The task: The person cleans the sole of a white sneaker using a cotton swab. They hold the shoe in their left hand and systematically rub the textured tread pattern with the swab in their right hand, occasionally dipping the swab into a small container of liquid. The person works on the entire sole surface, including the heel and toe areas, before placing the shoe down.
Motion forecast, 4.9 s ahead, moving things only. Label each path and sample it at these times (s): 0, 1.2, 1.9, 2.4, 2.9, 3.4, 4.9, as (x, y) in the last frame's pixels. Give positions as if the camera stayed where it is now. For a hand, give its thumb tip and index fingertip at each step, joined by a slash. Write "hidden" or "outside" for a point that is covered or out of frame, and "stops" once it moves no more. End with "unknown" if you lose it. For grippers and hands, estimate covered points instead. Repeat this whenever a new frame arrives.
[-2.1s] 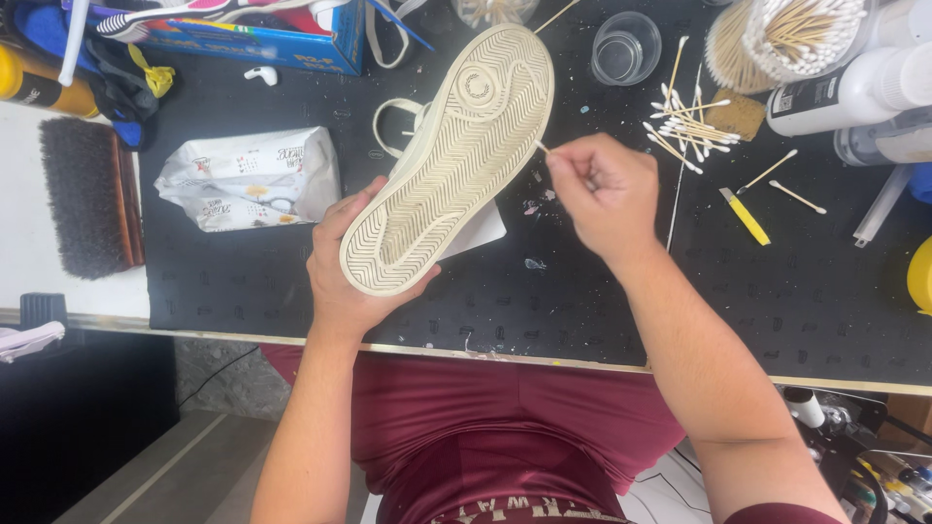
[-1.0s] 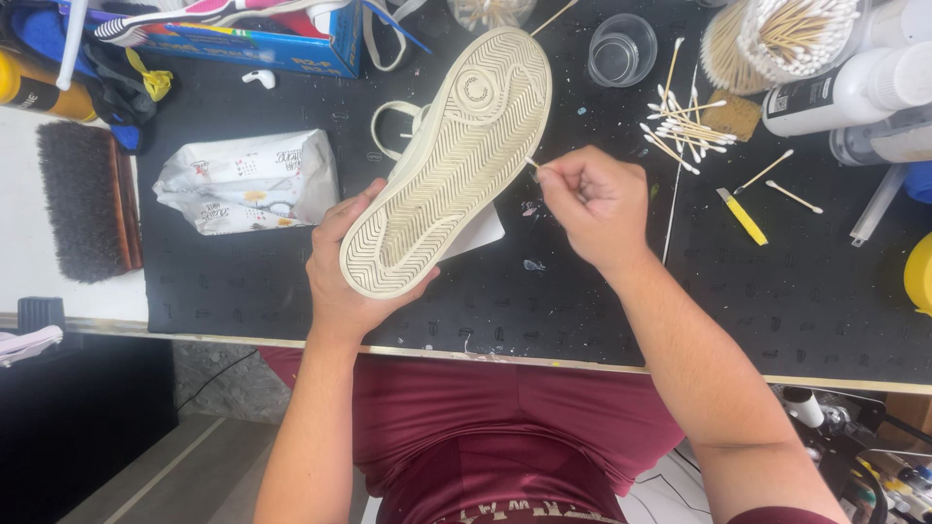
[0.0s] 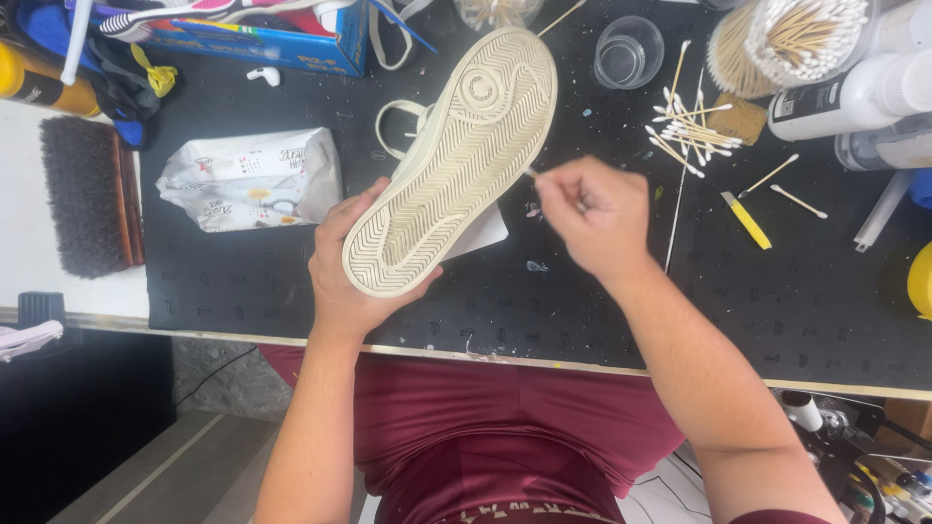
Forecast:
wooden cotton swab: (534, 176) (624, 57) (528, 182) (521, 196) (520, 195) (520, 195) (542, 163)
left hand: (442, 267)/(365, 199) (448, 262)/(368, 192) (464, 265)/(386, 207) stops
right hand: (547, 176)/(551, 184) (630, 84)/(630, 84) (539, 184)/(540, 183) (535, 191)/(538, 196) (534, 189)/(538, 196) (535, 190)/(538, 198) (543, 176)/(546, 187)

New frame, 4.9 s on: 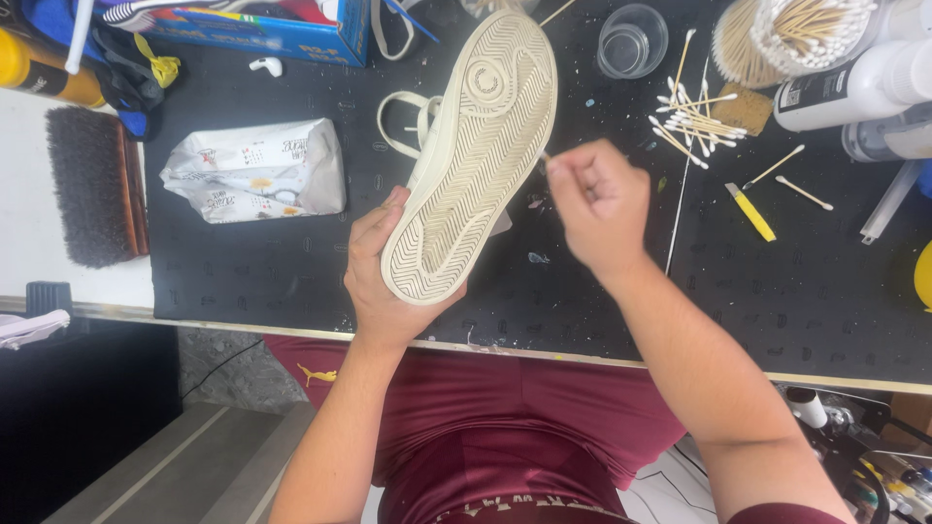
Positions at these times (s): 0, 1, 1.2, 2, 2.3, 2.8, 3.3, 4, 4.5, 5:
wooden cotton swab: (548, 160) (616, 86) (650, 39) (540, 196) (546, 190) (509, 210) (506, 209) (507, 210) (511, 209) (527, 191)
right hand: (549, 174)/(552, 184) (629, 98)/(632, 99) (655, 52)/(656, 55) (524, 183)/(528, 175) (540, 188)/(543, 182) (524, 209)/(520, 206) (519, 209)/(514, 208) (519, 208)/(515, 211) (520, 209)/(514, 216) (530, 202)/(524, 213)

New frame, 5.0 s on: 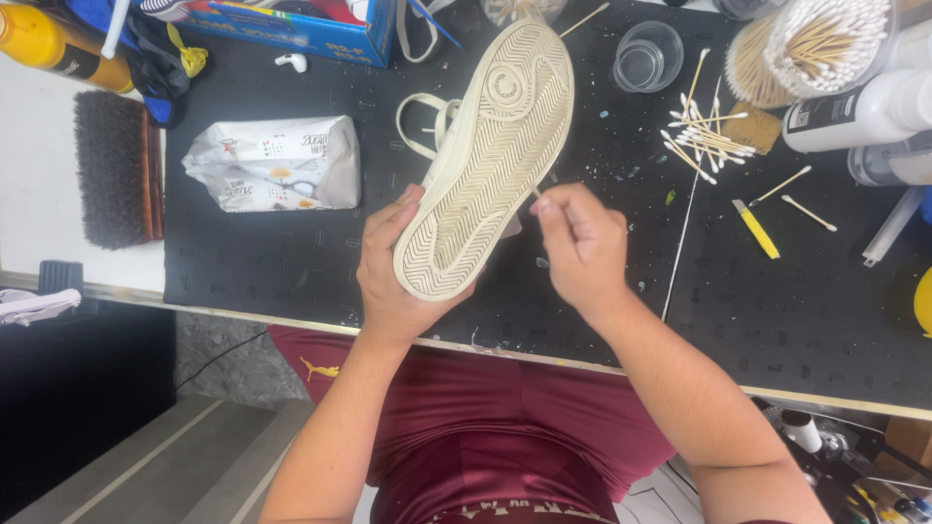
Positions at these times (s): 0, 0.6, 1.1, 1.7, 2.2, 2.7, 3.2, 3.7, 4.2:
white sneaker: (485, 159) (478, 159) (481, 159) (479, 160) (458, 168) (463, 206) (469, 221) (481, 230) (496, 213)
wooden cotton swab: (539, 196) (502, 242) (521, 213) (532, 201) (571, 160) (634, 178) (696, 197) hidden hidden
left hand: (478, 265)/(407, 204) (475, 263)/(403, 203) (477, 266)/(407, 206) (479, 270)/(407, 209) (443, 280)/(358, 248) (416, 344)/(349, 249) (367, 302)/(427, 267) (387, 306)/(448, 279) (377, 293)/(462, 281)
right hand: (541, 207)/(535, 218) (518, 239)/(515, 240) (530, 215)/(525, 220) (541, 196)/(536, 201) (571, 160)/(572, 159) (598, 176)/(594, 162) (700, 189)/(701, 187) (681, 183)/(696, 140) (538, 193)/(614, 94)

